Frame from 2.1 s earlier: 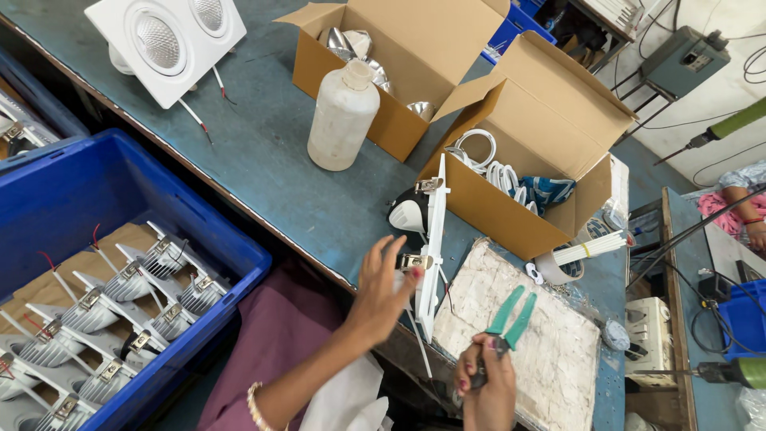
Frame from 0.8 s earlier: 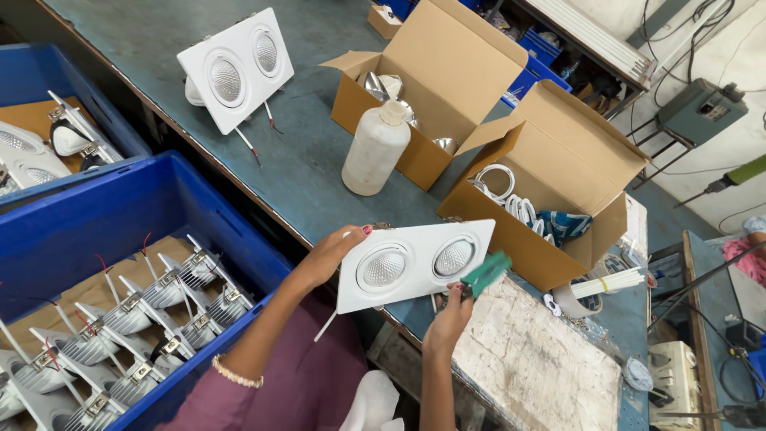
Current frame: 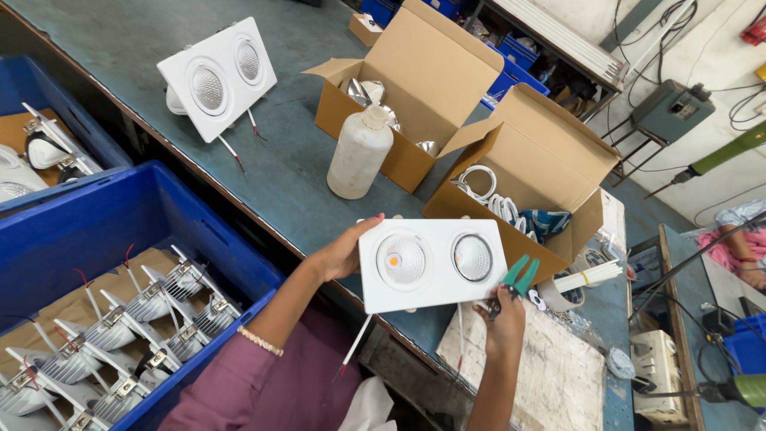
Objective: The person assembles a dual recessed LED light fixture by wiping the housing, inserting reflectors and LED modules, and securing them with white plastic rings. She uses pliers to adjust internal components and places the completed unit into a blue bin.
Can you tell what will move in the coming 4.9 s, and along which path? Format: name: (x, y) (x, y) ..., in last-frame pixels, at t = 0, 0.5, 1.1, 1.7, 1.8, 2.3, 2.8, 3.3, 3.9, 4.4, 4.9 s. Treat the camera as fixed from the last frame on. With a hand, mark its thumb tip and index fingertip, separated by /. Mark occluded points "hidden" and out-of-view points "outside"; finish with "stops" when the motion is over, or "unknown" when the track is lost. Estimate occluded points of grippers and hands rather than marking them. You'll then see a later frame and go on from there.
white dual LED light fixture: (433, 262) (432, 253) (435, 252) (434, 249) (434, 249) (432, 248) (430, 245) (434, 251) (436, 287) (438, 283) (436, 278)
green-handled pliers: (509, 289) (426, 259) (458, 261) (481, 254) (480, 251) (516, 326) (515, 334) stops
left hand: (380, 216)/(399, 232) (376, 222)/(391, 232) (374, 222)/(391, 231) (378, 222)/(395, 235) (377, 221)/(393, 234) (374, 221)/(393, 233) (374, 225)/(394, 232) (376, 227)/(395, 236) (390, 268)/(390, 245) (405, 277)/(385, 249) (405, 285)/(388, 249)
right hand: (503, 287)/(497, 290) (432, 278)/(424, 288) (454, 271)/(456, 264) (464, 271)/(453, 279) (471, 273)/(465, 274) (510, 325)/(538, 318) (387, 271)/(397, 234) (391, 280)/(401, 252) (422, 308)/(424, 285) (431, 249)/(438, 263) (439, 249)/(437, 269)

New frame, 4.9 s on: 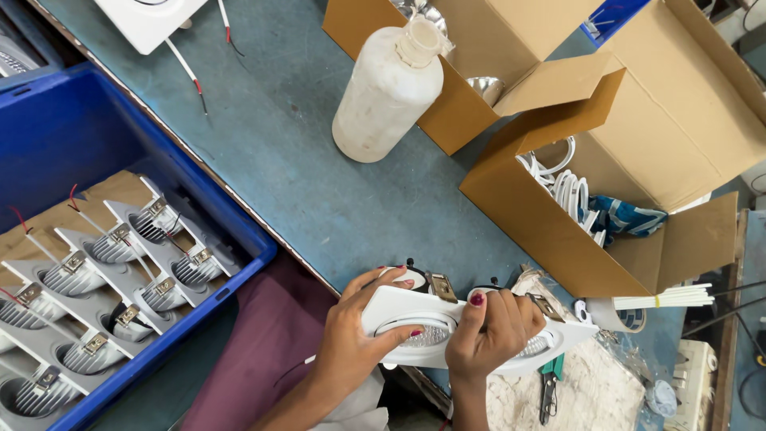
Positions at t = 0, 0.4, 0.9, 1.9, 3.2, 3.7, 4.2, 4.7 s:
white dual LED light fixture: (467, 334) (469, 343) (452, 344) (459, 346) (462, 344) (476, 312) (478, 308) (485, 295)
green-handled pliers: (549, 383) (543, 376) (536, 368) (443, 383) (467, 397) (465, 342) (528, 410) (432, 337)
left hand: (419, 331)/(401, 269) (411, 333)/(400, 282) (399, 332)/(388, 290) (407, 331)/(400, 290) (408, 307)/(417, 266) (424, 251)/(433, 235) (422, 247)/(433, 233) (429, 235)/(440, 232)
right hand: (478, 293)/(469, 312) (556, 365)/(568, 349) (524, 391)/(540, 387) (419, 398)/(411, 382) (441, 408)/(420, 399) (438, 381)/(426, 376) (489, 406)/(467, 399) (427, 375)/(432, 370)

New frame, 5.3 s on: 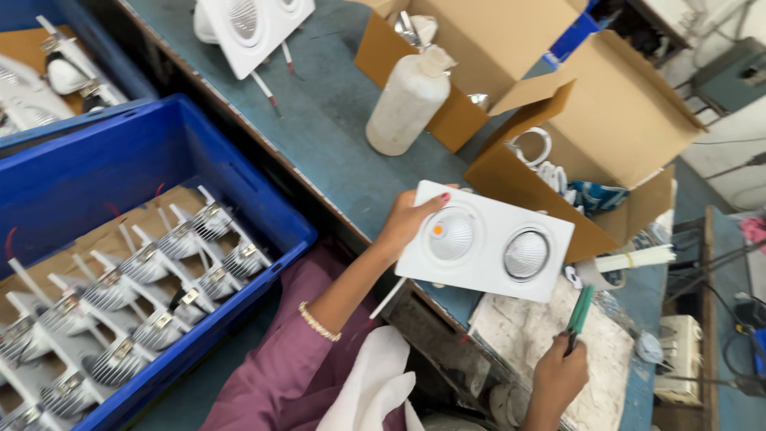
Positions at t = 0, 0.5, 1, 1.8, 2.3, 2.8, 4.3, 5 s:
white dual LED light fixture: (486, 242) (441, 232) (431, 223) (437, 221) (433, 225) (430, 235) (442, 264) (443, 265)
green-handled pliers: (577, 321) (572, 344) stops
white plastic ring: (531, 145) (531, 145) (531, 145) (532, 148) (588, 158) (530, 317) (498, 263) (495, 263)
left hand: (447, 198)/(457, 189) (402, 179)/(401, 146) (524, 203)/(487, 195) (513, 201)/(479, 198) (505, 205)/(469, 201) (502, 212)/(469, 205) (507, 237)/(476, 217) (505, 238)/(478, 225)
right hand: (562, 336)/(559, 340) (530, 316)/(547, 311) (509, 245)/(501, 240) (508, 159)/(516, 169) (615, 158)/(606, 154) (524, 335)/(530, 334) (482, 270)/(528, 261) (477, 260)/(523, 256)

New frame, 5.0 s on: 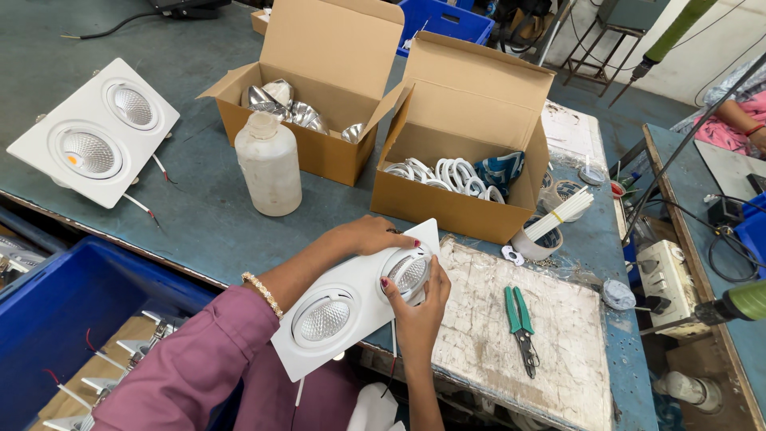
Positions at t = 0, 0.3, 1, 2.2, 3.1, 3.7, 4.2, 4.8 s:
white dual LED light fixture: (363, 297) (362, 298) (360, 299) (360, 297) (370, 296) (372, 294) (381, 288) (218, 323)
white plastic ring: (408, 274) (407, 275) (403, 270) (401, 264) (402, 263) (401, 260) (407, 254) (266, 264)
left hand: (414, 245)/(395, 240) (415, 246)/(395, 242) (411, 242)/(392, 243) (404, 234)/(384, 243) (402, 232)/(385, 237) (403, 232)/(386, 236) (376, 292)/(359, 272) (191, 312)/(190, 302)
right hand: (384, 281)/(434, 255) (379, 286)/(433, 252) (384, 290)/(423, 247) (381, 282)/(415, 239) (421, 258)/(422, 244) (413, 249)/(404, 226) (425, 248)/(420, 250) (446, 231)/(429, 241)

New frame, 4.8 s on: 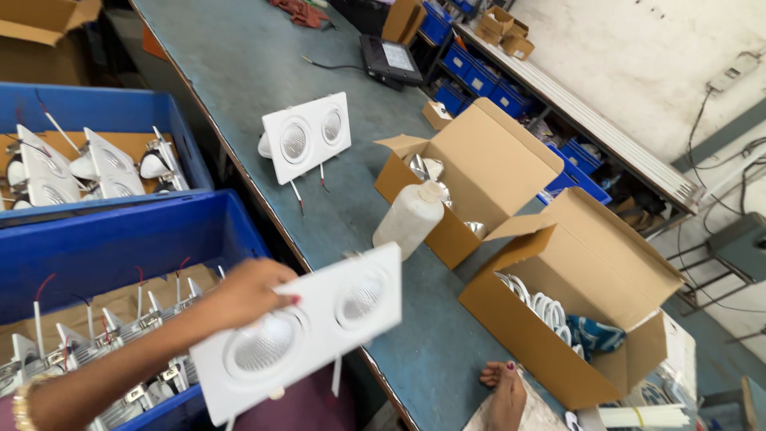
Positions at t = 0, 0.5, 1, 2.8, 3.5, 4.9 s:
white dual LED light fixture: (309, 323) (321, 205) (337, 170) (327, 162) stops
green-handled pliers: outside outside outside (579, 427) (372, 185) (353, 217)
white plastic ring: (361, 297) (347, 185) (355, 156) (344, 148) stops
left hand: (298, 302)/(299, 293) (319, 184)/(309, 181) (340, 152)/(333, 133) (260, 160)/(268, 158) (292, 167)/(302, 160) (291, 166)/(303, 161)
right hand: (514, 362)/(489, 360) (510, 361)/(486, 362) (506, 370)/(483, 375) outside (357, 200)/(351, 203) (350, 242)/(349, 248)

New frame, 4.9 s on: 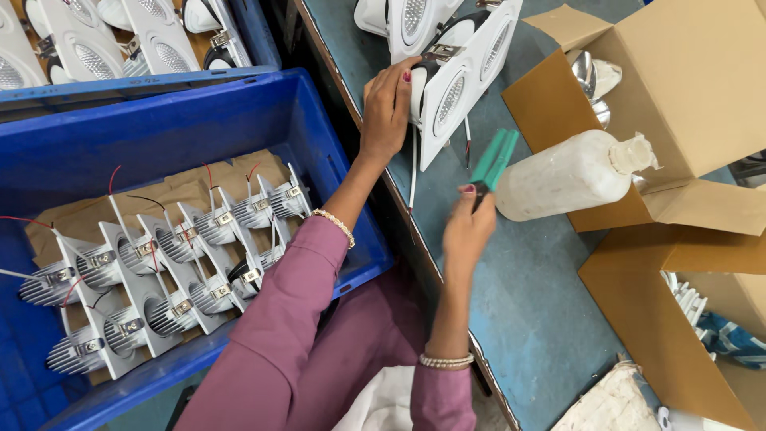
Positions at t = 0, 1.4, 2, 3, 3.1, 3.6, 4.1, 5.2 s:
white dual LED light fixture: (463, 69) (467, 72) (474, 69) (473, 71) (474, 68) stops
green-handled pliers: (487, 174) (467, 193) stops
left hand: (405, 73)/(419, 59) (414, 65)/(426, 61) (421, 60)/(432, 63) (430, 57)/(437, 66) (430, 57)/(437, 64) stops
right hand: (463, 188)/(458, 193) (448, 108)/(471, 76) (455, 141)/(480, 37) (476, 95)/(460, 46) (483, 79)/(462, 45) (490, 70)/(485, 48) (454, 115)/(461, 104) (452, 124)/(454, 121)

